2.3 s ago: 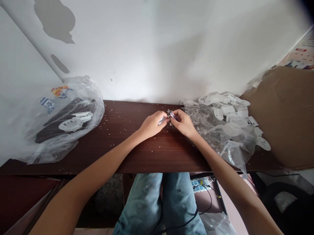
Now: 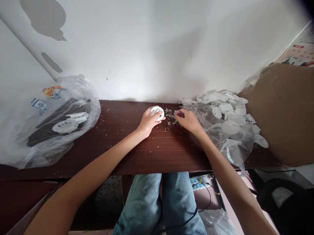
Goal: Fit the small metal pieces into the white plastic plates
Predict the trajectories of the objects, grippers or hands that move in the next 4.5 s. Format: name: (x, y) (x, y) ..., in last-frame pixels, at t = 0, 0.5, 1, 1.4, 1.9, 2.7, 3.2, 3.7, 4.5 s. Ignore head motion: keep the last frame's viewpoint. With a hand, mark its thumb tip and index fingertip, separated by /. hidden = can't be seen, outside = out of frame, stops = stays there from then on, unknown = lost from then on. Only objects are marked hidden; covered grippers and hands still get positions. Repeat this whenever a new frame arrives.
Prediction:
white round plastic plate: (158, 113) (151, 110) (155, 113) (156, 113) (157, 113) (169, 121) stops
small purple-handled screwdriver: (181, 116) (179, 120) (177, 121) (182, 115) (177, 120) (179, 111) (178, 112) (176, 114) (175, 115)
left hand: (162, 110)/(159, 108) (156, 108)/(153, 106) (160, 112)/(158, 109) (160, 113)/(159, 110) (161, 113)/(160, 110) (166, 115)/(169, 116) (165, 114)/(171, 116) (165, 113)/(170, 116) (164, 113)/(170, 118)
right hand: (176, 116)/(176, 117) (177, 122)/(174, 122) (174, 122)/(173, 122) (178, 117)/(179, 117) (173, 121)/(174, 123) (172, 114)/(172, 113) (171, 114)/(171, 114) (171, 116)/(170, 116) (169, 118)/(170, 118)

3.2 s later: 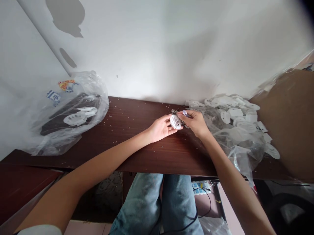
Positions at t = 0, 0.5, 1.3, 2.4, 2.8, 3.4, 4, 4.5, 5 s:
small purple-handled screwdriver: (185, 114) (183, 115) (182, 116) (181, 117) (181, 116) (181, 117) (186, 124) (182, 116) (181, 117)

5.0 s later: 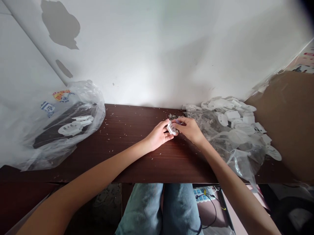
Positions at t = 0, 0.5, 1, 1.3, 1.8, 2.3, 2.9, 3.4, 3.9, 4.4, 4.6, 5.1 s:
white round plastic plate: (172, 129) (172, 129) (170, 128) (170, 127) (168, 126) (170, 121) (164, 118) (167, 119) (164, 117) (165, 117) (166, 119) (162, 116)
small purple-handled screwdriver: (179, 123) (180, 121) (184, 126) (184, 129) (179, 131) (184, 119) (175, 120) (174, 123) (173, 122) (171, 123) (171, 123) (175, 121)
left hand: (171, 119)/(172, 124) (172, 119)/(171, 125) (167, 118)/(173, 125) (166, 117)/(173, 124) (171, 123)/(168, 125) (161, 112)/(172, 121) (169, 121)/(164, 113) (173, 124)/(171, 115) (168, 123)/(165, 114) (166, 123)/(166, 116) (168, 124)/(168, 119) (165, 121)/(162, 114)
right hand: (173, 124)/(171, 123) (173, 124)/(174, 125) (174, 122)/(174, 124) (172, 123)/(174, 124) (171, 122)/(173, 123) (178, 117)/(177, 116) (175, 122)/(172, 123) (172, 125)/(171, 124) (173, 123)/(172, 126) (171, 125)/(171, 127) (175, 126)/(172, 127) (173, 122)/(173, 122)

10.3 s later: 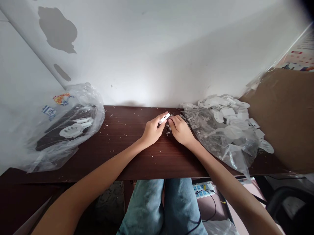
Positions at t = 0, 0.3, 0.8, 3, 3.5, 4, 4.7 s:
white round plastic plate: (164, 118) (164, 118) (166, 120) (85, 123) stops
white round plastic plate: hidden hidden hidden (223, 114) (211, 108) (160, 118) (159, 118)
small purple-handled screwdriver: (170, 120) (170, 119) (171, 120) hidden hidden (182, 121) (173, 130)
left hand: (165, 122)/(168, 113) (165, 122)/(168, 113) (167, 124)/(171, 116) (212, 120)/(222, 115) (205, 104)/(210, 104) (158, 117)/(158, 112) (157, 118)/(159, 115)
right hand: (170, 120)/(168, 122) (170, 121)/(167, 123) (172, 126)/(170, 125) (164, 128)/(164, 128) (165, 128)/(165, 126) (180, 121)/(178, 119) (171, 131)/(169, 132)

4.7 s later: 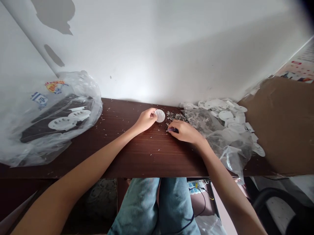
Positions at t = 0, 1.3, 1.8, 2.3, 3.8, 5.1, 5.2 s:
white round plastic plate: (159, 116) (169, 126) (170, 128) (169, 128) (174, 114) (169, 115) (169, 114)
small purple-handled screwdriver: (173, 129) (175, 119) (175, 120) (175, 120) (182, 124) (178, 127) (177, 127)
left hand: (157, 116)/(160, 112) (170, 126)/(170, 122) (169, 125)/(170, 124) (169, 126)/(170, 125) (176, 117)/(178, 117) (172, 116)/(170, 119) (172, 116)/(169, 119)
right hand: (171, 130)/(169, 131) (172, 122)/(173, 122) (170, 122)/(171, 122) (169, 122)/(172, 124) (178, 115)/(180, 117) (173, 118)/(174, 120) (172, 119)/(173, 120)

